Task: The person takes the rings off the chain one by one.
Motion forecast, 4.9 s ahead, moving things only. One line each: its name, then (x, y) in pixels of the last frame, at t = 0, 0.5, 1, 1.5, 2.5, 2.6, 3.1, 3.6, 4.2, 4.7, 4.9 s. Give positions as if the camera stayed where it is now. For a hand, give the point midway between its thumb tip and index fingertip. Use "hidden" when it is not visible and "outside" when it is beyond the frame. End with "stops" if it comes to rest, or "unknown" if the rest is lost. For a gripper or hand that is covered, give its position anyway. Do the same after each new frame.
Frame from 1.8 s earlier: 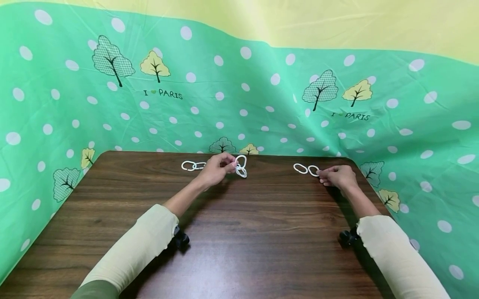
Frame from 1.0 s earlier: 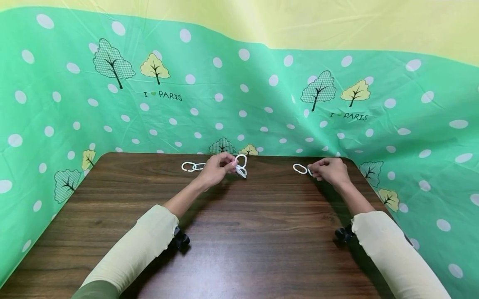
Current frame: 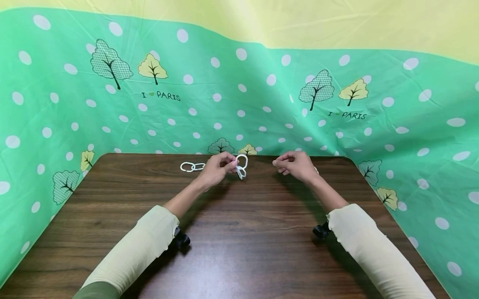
left hand: (244, 164) (245, 164) (247, 165) (247, 165) (253, 170) (254, 171) (251, 175) (251, 170) (248, 166) stops
right hand: (282, 163) (265, 164) (255, 164) (254, 164) (255, 163) (255, 163) (256, 164) (257, 163) (255, 166) stops

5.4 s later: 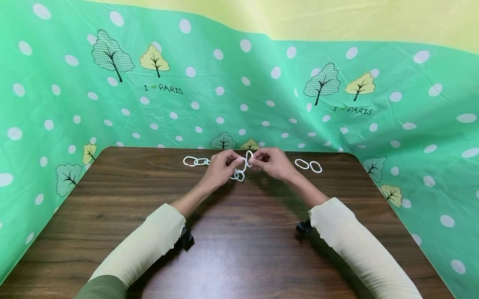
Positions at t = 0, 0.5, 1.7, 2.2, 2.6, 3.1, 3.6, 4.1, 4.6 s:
white plastic ring: (249, 159) (263, 160) (286, 165) (285, 169) (287, 170) (290, 167) (290, 167) (290, 167) hidden
white plastic ring: (241, 164) (243, 161) (245, 154) stops
left hand: (249, 161) (250, 159) (252, 149) stops
right hand: (257, 163) (273, 161) (297, 166) (298, 170) (302, 170) (305, 169) (297, 163) (282, 159) (268, 157)

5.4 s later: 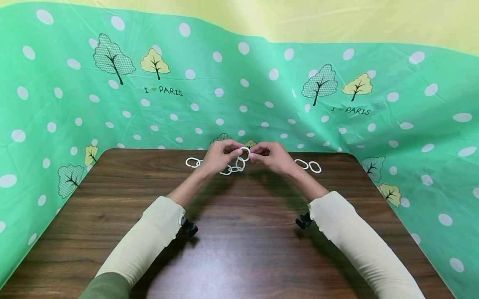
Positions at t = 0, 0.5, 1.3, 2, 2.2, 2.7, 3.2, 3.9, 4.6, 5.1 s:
left hand: (251, 149) (250, 149) (247, 150) (245, 157) (245, 161) (251, 166) (249, 164) (248, 160) stops

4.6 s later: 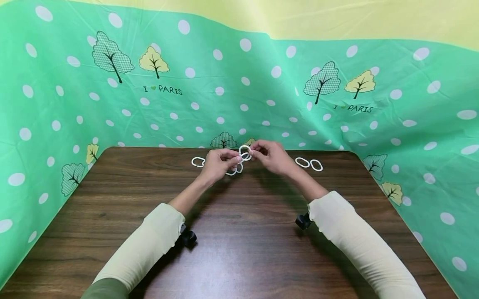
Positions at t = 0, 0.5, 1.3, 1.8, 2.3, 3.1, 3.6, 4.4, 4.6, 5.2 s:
white plastic ring: (245, 152) (243, 156) (244, 157) (245, 158) (245, 158) (249, 158) (262, 157) (274, 164) (275, 165) (276, 166)
right hand: (257, 153) (255, 157) (256, 156) (256, 156) (256, 156) (259, 154) (274, 155) (285, 162) (287, 163) (289, 166)

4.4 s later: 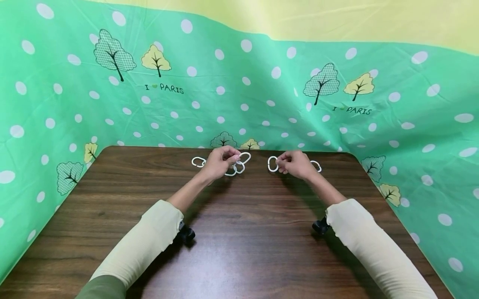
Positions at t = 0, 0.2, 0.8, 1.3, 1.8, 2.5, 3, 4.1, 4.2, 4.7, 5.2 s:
left hand: (247, 157) (248, 157) (249, 157) (251, 157) (255, 157) (255, 157) (253, 155) (252, 157) (251, 157) (252, 163) (257, 168)
right hand: (284, 163) (286, 164) (288, 166) (290, 167) (292, 168) (277, 157) (265, 157) (261, 157) stops

